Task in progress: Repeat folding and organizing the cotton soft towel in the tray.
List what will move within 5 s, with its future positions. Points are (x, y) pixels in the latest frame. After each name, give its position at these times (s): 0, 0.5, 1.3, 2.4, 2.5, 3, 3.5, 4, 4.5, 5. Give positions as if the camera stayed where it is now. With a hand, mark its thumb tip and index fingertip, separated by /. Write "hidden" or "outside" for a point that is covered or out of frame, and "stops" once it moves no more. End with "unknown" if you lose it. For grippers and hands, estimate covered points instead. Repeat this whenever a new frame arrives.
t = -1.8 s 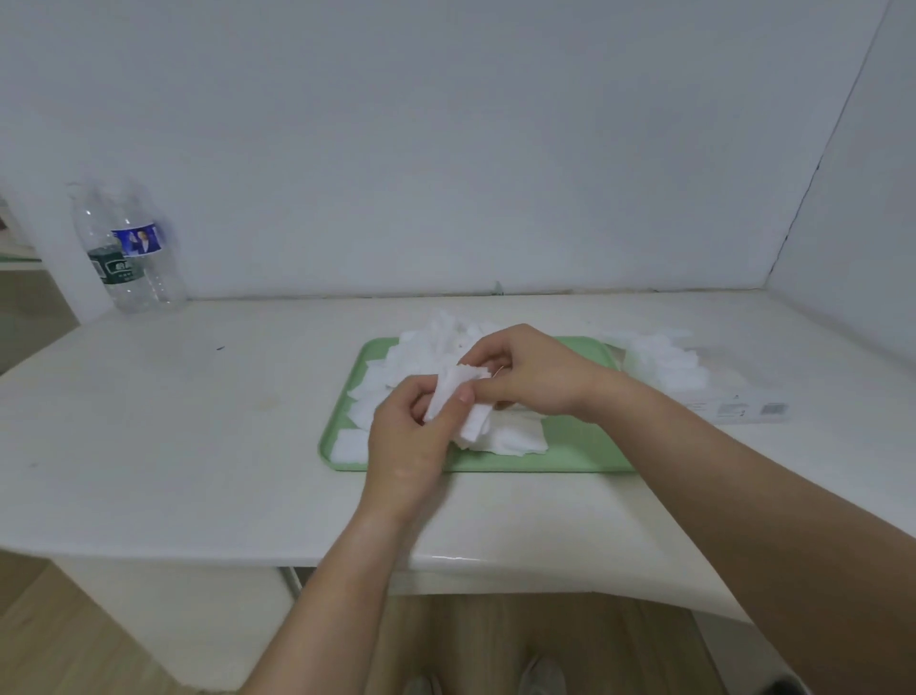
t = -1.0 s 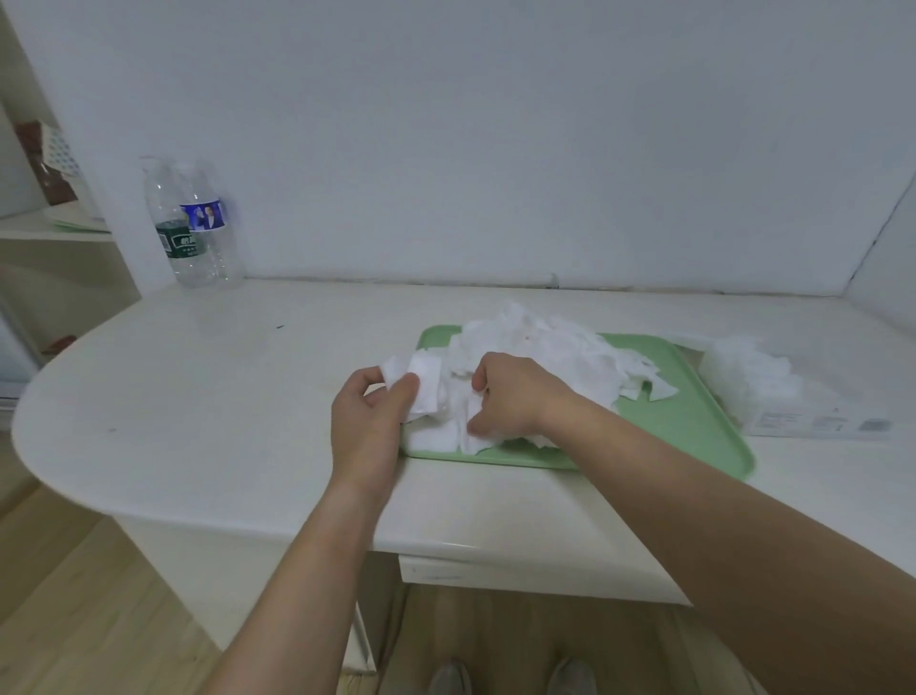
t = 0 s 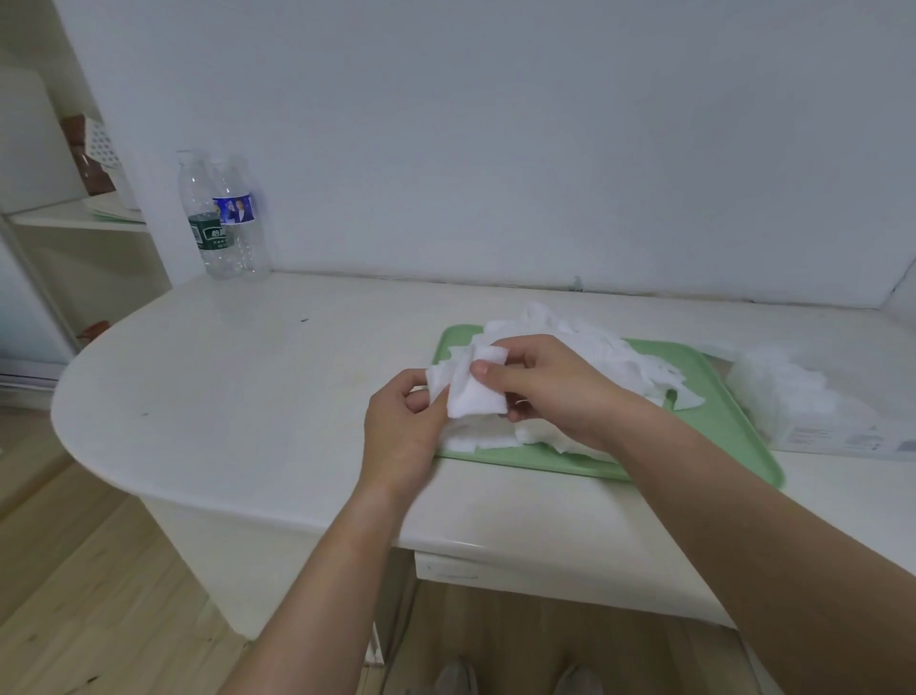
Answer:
stack of white cotton towels: (452, 378) (464, 394) (476, 404) (880, 300) (904, 307) (885, 343) (862, 371) (822, 394) (810, 394) (801, 388)
left hand: (464, 387)/(456, 386) (435, 385)/(449, 409) (463, 384)/(472, 394) (797, 329)/(778, 330) (812, 358)/(784, 335) (827, 411)/(801, 353) (789, 412)/(782, 356) (782, 384)/(788, 352) (784, 393)/(773, 346) (747, 353)/(745, 324)
right hand: (474, 364)/(471, 381) (462, 382)/(486, 395) (469, 379)/(467, 373) (879, 294)/(881, 282) (906, 300)/(907, 289) (898, 340)/(880, 327) (875, 372)/(857, 357) (837, 394)/(801, 392) (822, 400)/(802, 388) (809, 398)/(830, 372)

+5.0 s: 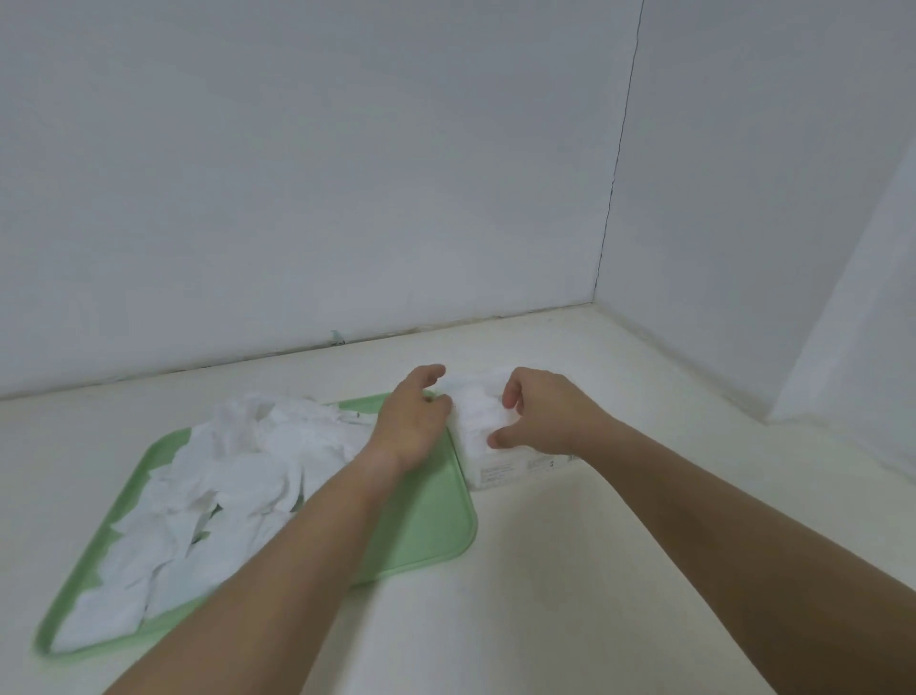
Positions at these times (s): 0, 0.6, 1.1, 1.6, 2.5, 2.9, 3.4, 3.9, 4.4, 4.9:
stack of white cotton towels: hidden hidden hidden hidden (317, 539) (327, 532) (341, 497) (238, 492) (180, 494) (183, 514)
left hand: (444, 402)/(445, 369) (455, 436)/(461, 422) (327, 441)/(338, 429) (182, 575)/(197, 558) (170, 593)/(174, 580) (162, 604)/(161, 588) (160, 592)/(156, 575) (262, 501)/(246, 482) (165, 491)/(181, 504) (177, 509)/(187, 523)
right hand: (487, 438)/(506, 404) (480, 445)/(507, 417) (349, 434)/(366, 399) (299, 553)/(294, 526) (309, 562)/(319, 514) (347, 544)/(314, 509) (346, 496)/(325, 496) (244, 490)/(241, 488) (254, 543)/(279, 514) (286, 512)/(255, 503)

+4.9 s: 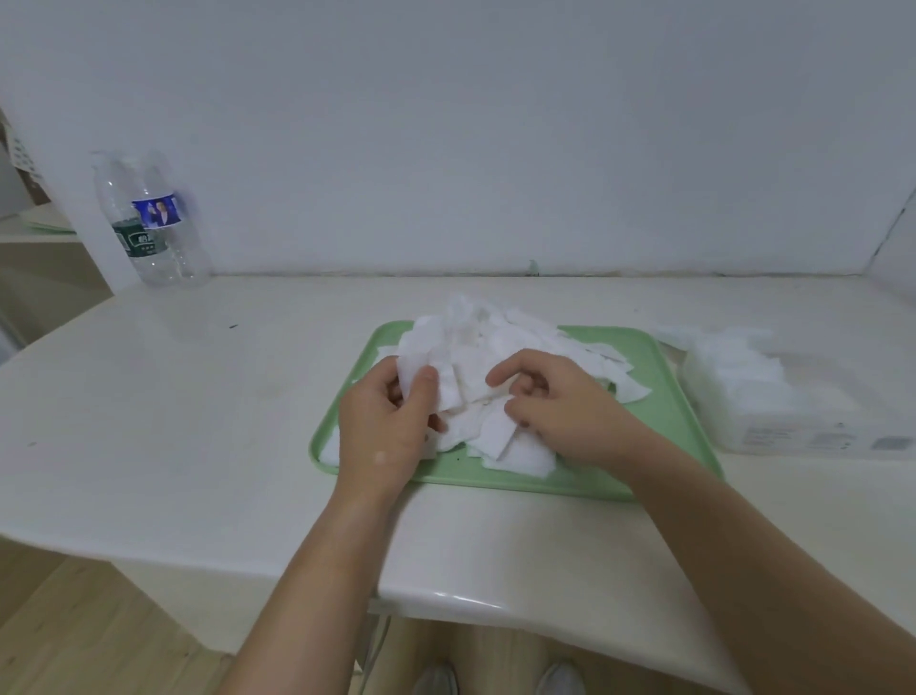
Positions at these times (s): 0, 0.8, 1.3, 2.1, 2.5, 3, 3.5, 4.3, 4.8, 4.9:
stack of white cotton towels: (429, 378) (449, 383) (483, 408) (401, 365) (406, 371) (431, 382) (452, 393) (466, 400) (446, 386) (446, 386)
white cotton towel: (495, 428) (474, 401) hidden hidden hidden hidden hidden hidden hidden hidden
white cotton towel: hidden hidden hidden (457, 428) (458, 422) (499, 393) (489, 392) hidden hidden hidden
left hand: (424, 372)/(431, 387) (474, 402)/(473, 393) (459, 386)/(481, 400) (402, 366)/(412, 357) (406, 372)/(418, 366) (436, 382)/(438, 371) (443, 387)/(448, 379) (457, 401)/(468, 388) (433, 383)/(436, 373) (430, 383)/(439, 374)
right hand: (515, 404)/(491, 386) (486, 398)/(484, 330) (482, 390)/(491, 349) (491, 409)/(475, 399) (462, 428)/(453, 420) (510, 357)/(505, 368) (507, 358)/(503, 370) (501, 368)/(497, 378) (522, 387)/(523, 384) (524, 361)/(517, 353)

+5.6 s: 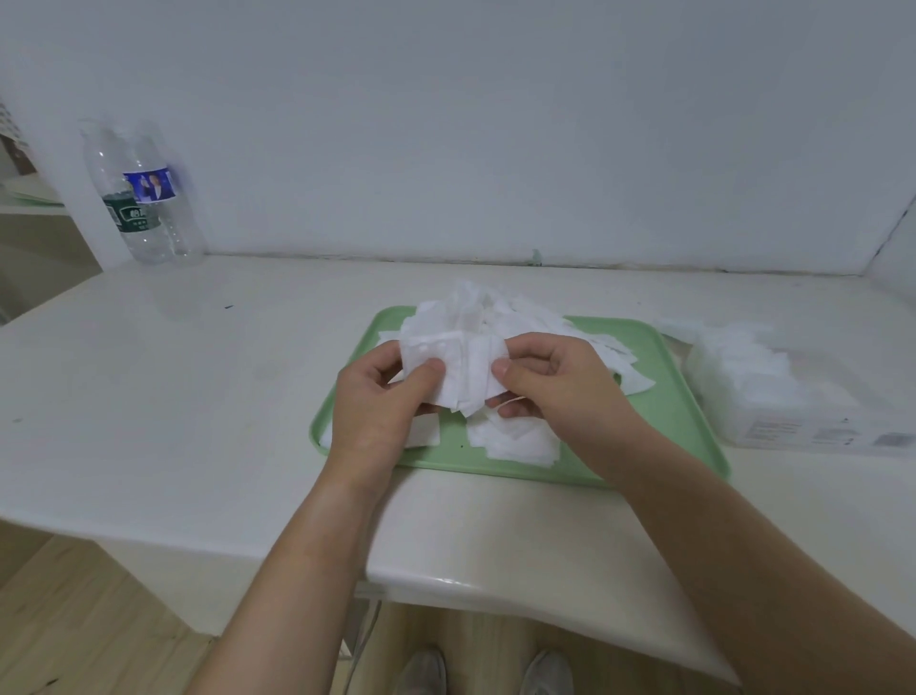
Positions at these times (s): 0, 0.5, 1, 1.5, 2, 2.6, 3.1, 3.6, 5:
stack of white cotton towels: (451, 370) (449, 369) (434, 348) (441, 345) (415, 347) (435, 348) (435, 365) (435, 383) (451, 350)
left hand: (436, 370)/(445, 352) (448, 367)/(465, 358) (433, 356)/(456, 345) (425, 350)/(444, 333) (412, 353)/(424, 338) (432, 353)/(437, 344) (435, 365)/(446, 361) (428, 380)/(440, 367) (435, 352)/(444, 327)
right hand: (498, 365)/(487, 361) (493, 372)/(465, 367) (487, 360)/(472, 359) (492, 357)/(493, 366) (478, 399)/(479, 349) (477, 377)/(484, 370) (517, 338)/(514, 344) (551, 322)/(552, 326) (508, 365)/(505, 356)

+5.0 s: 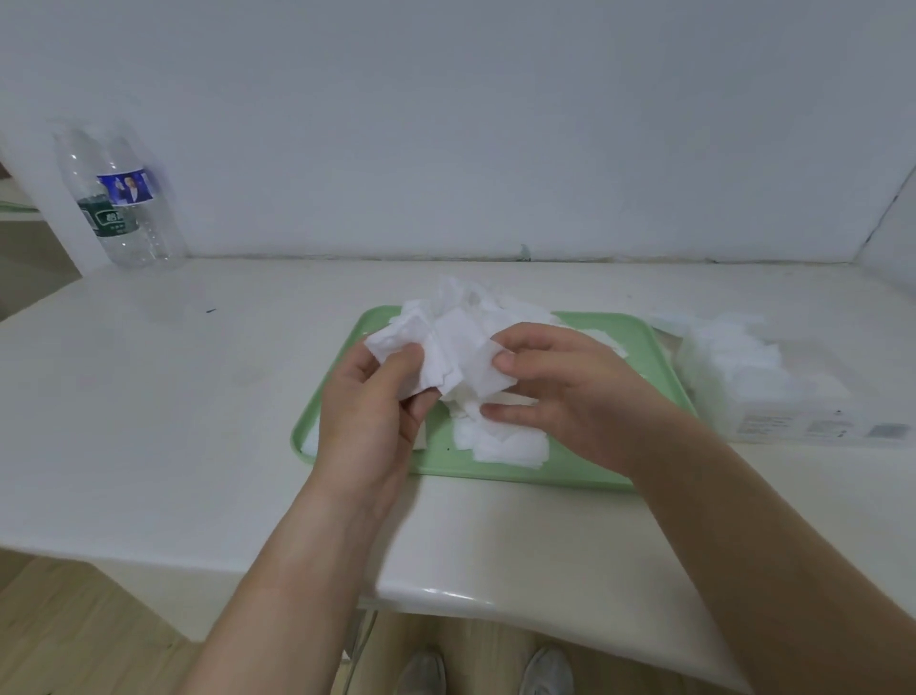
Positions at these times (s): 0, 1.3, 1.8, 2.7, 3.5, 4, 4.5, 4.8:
stack of white cotton towels: (432, 351) (451, 377) (463, 384) (458, 359) (492, 371) (493, 379) (459, 382) (425, 385)
white cotton towel: (479, 358) (491, 344) (491, 342) (477, 342) (492, 371) hidden hidden hidden
left hand: (416, 354)/(426, 327) (438, 376)/(446, 351) (436, 370)/(481, 377) (457, 326)/(482, 341) (441, 318)/(503, 352) (492, 380)/(514, 363) (467, 387)/(442, 334) (424, 395)/(431, 362)
right hand: (491, 366)/(487, 357) (516, 330)/(505, 321) (526, 339)/(529, 337) (509, 361)/(496, 359) (498, 353)/(511, 315) (500, 364)/(516, 321) (511, 356)/(528, 347) (513, 449)/(516, 410)

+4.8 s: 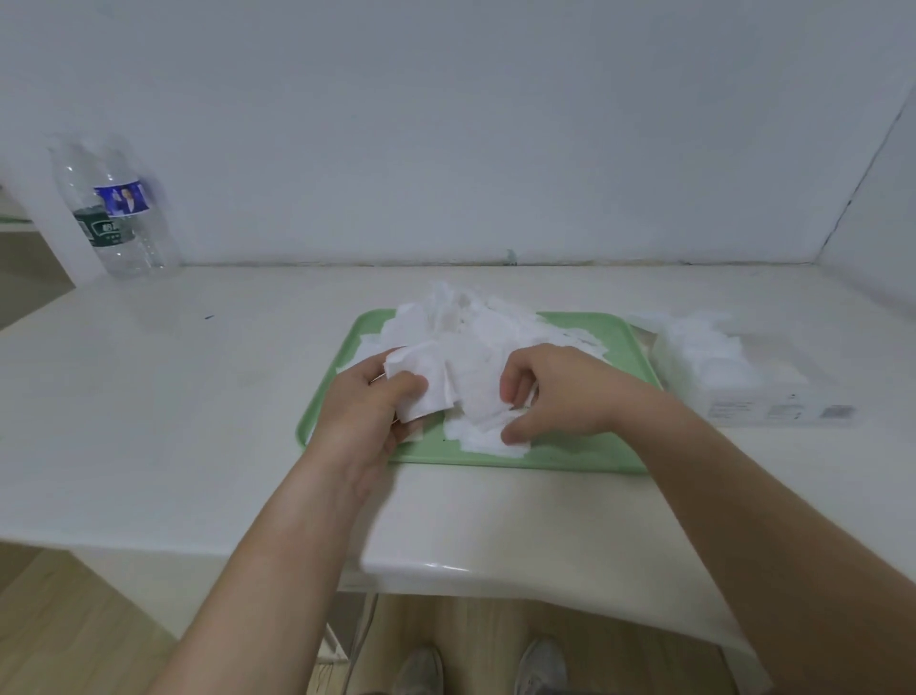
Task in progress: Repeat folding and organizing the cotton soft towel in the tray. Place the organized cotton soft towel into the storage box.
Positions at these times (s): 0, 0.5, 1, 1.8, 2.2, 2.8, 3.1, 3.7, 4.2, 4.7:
stack of white cotton towels: (421, 381) (417, 388) (436, 387) (550, 376) (674, 335) (802, 331) (749, 340) (743, 341) (725, 344) (725, 344)
white cotton towel: (490, 428) (487, 429) (487, 359) (550, 376) hidden hidden hidden hidden hidden hidden
left hand: (420, 390)/(426, 359) (414, 395)/(416, 364) (432, 395)/(428, 365) (524, 353)/(553, 357) (661, 349)/(664, 312) (748, 336)/(725, 306) (751, 372)/(710, 319) (737, 370)/(705, 319) (660, 281)/(653, 275) (421, 384)/(437, 371)
right hand: (504, 437)/(505, 402) (491, 446)/(530, 417) (504, 349)/(510, 353) (560, 352)/(556, 351) (671, 341)/(656, 312) (815, 332)/(796, 324) (753, 342)/(747, 328) (752, 329)/(749, 316) (730, 300)/(732, 287) (485, 434)/(506, 409)

